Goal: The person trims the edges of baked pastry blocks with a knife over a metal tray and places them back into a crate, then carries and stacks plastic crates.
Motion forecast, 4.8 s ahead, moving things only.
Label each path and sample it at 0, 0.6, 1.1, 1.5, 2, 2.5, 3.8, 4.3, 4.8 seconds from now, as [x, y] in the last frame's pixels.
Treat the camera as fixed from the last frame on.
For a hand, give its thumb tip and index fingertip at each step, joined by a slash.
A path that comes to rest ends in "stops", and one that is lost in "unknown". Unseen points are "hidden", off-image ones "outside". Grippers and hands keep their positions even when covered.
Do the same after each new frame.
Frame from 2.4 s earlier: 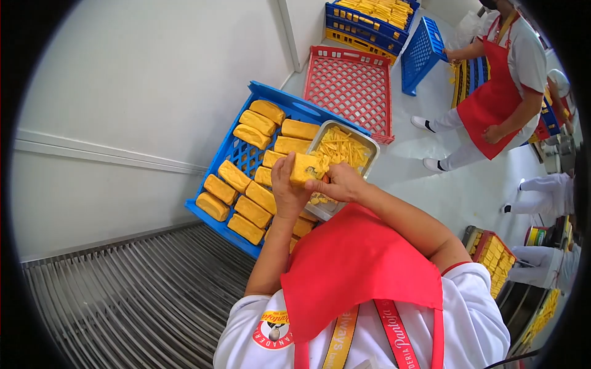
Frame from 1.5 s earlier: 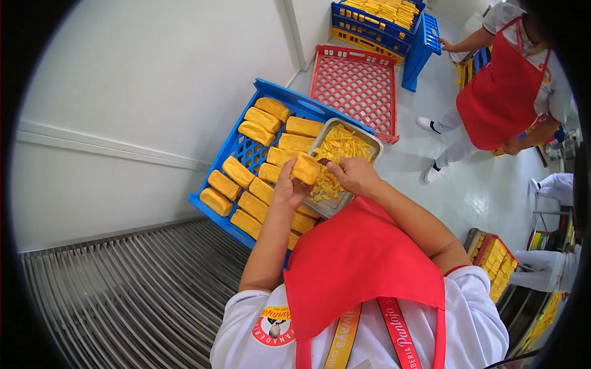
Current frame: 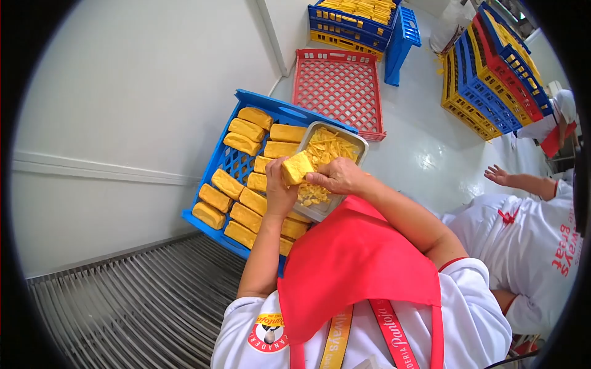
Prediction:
yellow pastry block: [297, 168] [233, 162] stops
yellow pastry block: [242, 143] [242, 143] [257, 144] [273, 145] [299, 148] [307, 151] [300, 159] [244, 142] [242, 131]
orange-handled knife: [315, 175] [330, 172] [341, 169] [337, 167] [328, 156] [319, 144] [313, 153] [325, 167] [335, 171]
left hand: [299, 178]/[287, 158] [248, 160]/[235, 156] [264, 128]/[251, 129] [262, 128]/[268, 127] [282, 143]/[294, 141] [291, 143]/[302, 144] [301, 165]/[293, 148] [257, 145]/[223, 142] [246, 130]/[254, 111]
right hand: [308, 180]/[328, 183] [322, 179]/[329, 177] [337, 175]/[345, 179] [339, 169]/[344, 177] [329, 141]/[331, 154] [323, 143]/[333, 152] [315, 153]/[327, 165] [317, 173]/[333, 179] [332, 173]/[339, 182]

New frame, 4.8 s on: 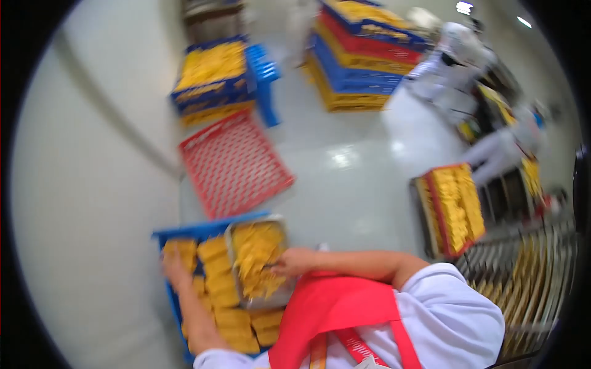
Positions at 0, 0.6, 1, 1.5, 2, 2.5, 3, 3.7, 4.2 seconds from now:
yellow pastry block: [177, 268] [185, 281] [191, 288] stops
pair of yellow pastry blocks: [181, 252] [184, 257] [204, 256] [235, 261] [236, 268] [252, 273] [250, 275] [250, 278] [239, 281]
orange-handled knife: [272, 266] [277, 263] [258, 251] [247, 257] [256, 266] [251, 263] [261, 257] [259, 271] [249, 273]
left hand: [179, 266]/[174, 245] [191, 269]/[174, 242] [217, 267]/[177, 253] [252, 267]/[205, 262] [252, 268]/[209, 270] [267, 275]/[229, 272] [264, 281]/[224, 275] [269, 292]/[231, 272] [213, 292]/[230, 271]
right hand: [271, 272]/[281, 270] [276, 268]/[285, 268] [259, 253]/[270, 258] [251, 257]/[265, 259] [253, 268]/[271, 268] [252, 264]/[269, 266] [258, 264]/[275, 258] [257, 280]/[277, 270] [251, 276]/[265, 271]

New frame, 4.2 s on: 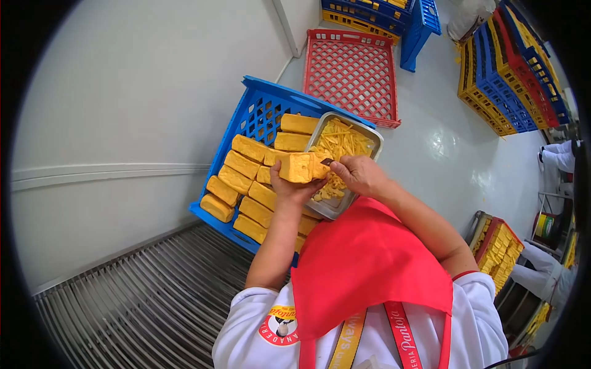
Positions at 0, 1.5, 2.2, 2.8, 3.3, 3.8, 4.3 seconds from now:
pair of yellow pastry blocks: [305, 167] [309, 162] [314, 159] [312, 158] [311, 157] [314, 156] [304, 163]
orange-handled knife: [329, 162] [331, 163] [329, 166] [329, 166] [329, 166] [320, 175] [331, 154]
left hand: [277, 159]/[308, 150] [281, 161]/[302, 148] [287, 167]/[309, 153] [283, 164]/[304, 148] [284, 167]/[310, 152] [289, 164]/[315, 146] [276, 157]/[307, 144]
right hand: [332, 165]/[343, 172] [322, 175]/[342, 179] [316, 188]/[343, 182] [322, 166]/[339, 187] [313, 186]/[339, 177] [315, 180]/[333, 195] [337, 154]/[348, 163]

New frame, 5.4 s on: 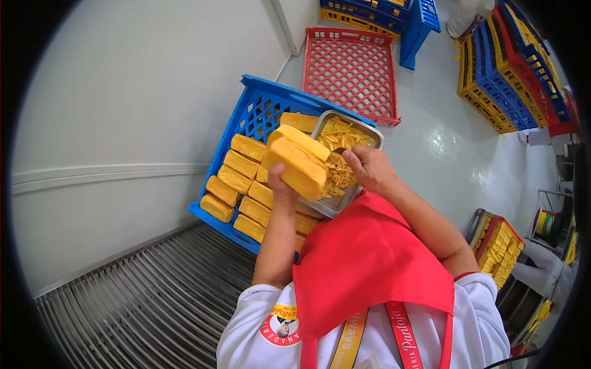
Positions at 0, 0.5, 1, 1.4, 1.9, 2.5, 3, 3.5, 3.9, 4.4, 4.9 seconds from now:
pair of yellow pastry blocks: [297, 161] [314, 159] [261, 125] [262, 113] stops
orange-handled knife: [341, 151] [347, 148] [352, 155] [361, 149] [333, 146] [332, 159] [331, 169] [326, 178] [343, 171] [343, 171] [339, 174]
metal tray of pastry trimmings: [339, 164] [339, 164] [339, 164] [339, 164] [311, 157] [328, 169] [329, 187] [322, 177] [321, 169] stops
left hand: [271, 162]/[286, 136] [324, 181]/[293, 136] [259, 113]/[235, 108] [301, 143]/[275, 127] [281, 181]/[273, 168] [366, 286]/[356, 286] [397, 304]/[391, 305] [377, 300]/[367, 300] [309, 226]/[293, 228] [298, 235]/[286, 236] [315, 209]/[301, 212]
right hand: [343, 156]/[354, 163] [351, 150]/[358, 163] [355, 154]/[360, 168] [355, 154]/[367, 159] [340, 151]/[342, 147] [342, 170]/[332, 167] [350, 174]/[345, 165] [334, 183]/[329, 175] [335, 154]/[328, 147] [334, 152]/[326, 145] [345, 171]/[339, 165]

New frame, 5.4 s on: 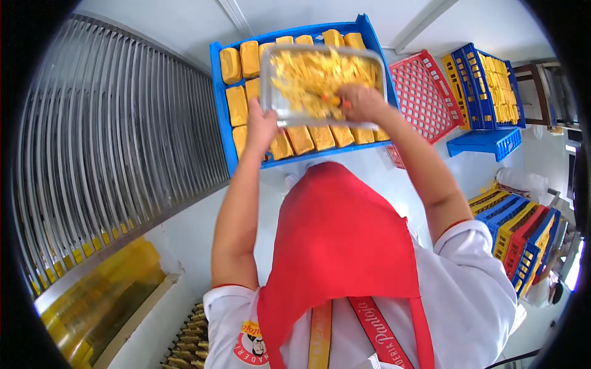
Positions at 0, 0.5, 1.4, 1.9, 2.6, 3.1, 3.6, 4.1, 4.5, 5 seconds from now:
orange-handled knife: [334, 100] [308, 95] hidden hidden hidden hidden hidden [324, 133] stops
metal tray of pastry trimmings: [322, 85] [292, 87] [281, 132] stops
left hand: [271, 110]/[266, 100] [251, 128]/[244, 119] [252, 257]/[250, 255] [241, 305]/[244, 303] [145, 309]/[142, 309] [136, 305]/[135, 303] [128, 272]/[128, 269] [149, 266]/[147, 259] [149, 261]/[147, 252] [172, 252]/[173, 241]
right hand: [343, 105]/[342, 98] [320, 99]/[318, 92] [239, 177]/[237, 168] [219, 247]/[215, 240] [151, 286]/[150, 281] [124, 291]/[124, 286] [122, 267]/[122, 265] [156, 282]/[157, 277] [169, 288]/[169, 282] [226, 286]/[231, 285]

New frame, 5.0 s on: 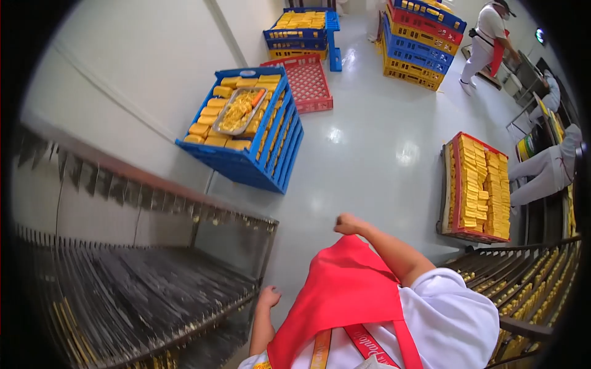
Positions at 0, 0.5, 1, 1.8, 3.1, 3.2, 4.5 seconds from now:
empty blue plastic crate: [333, 39] [333, 39] [333, 39] [333, 37] [355, 50] [359, 51] [391, 222]
left hand: [281, 293]/[274, 287] [307, 181]/[301, 178] [328, 75]/[324, 79] [344, 16]/[337, 12] [361, 20]/[360, 23] [365, 21]/[365, 25] [422, 202]/[412, 207]
right hand: [336, 229]/[341, 229] [395, 157]/[397, 160] [406, 99]/[407, 103] [407, 44]/[409, 48] [378, 68]/[377, 70] [376, 72]/[374, 75] [381, 215]/[365, 223]

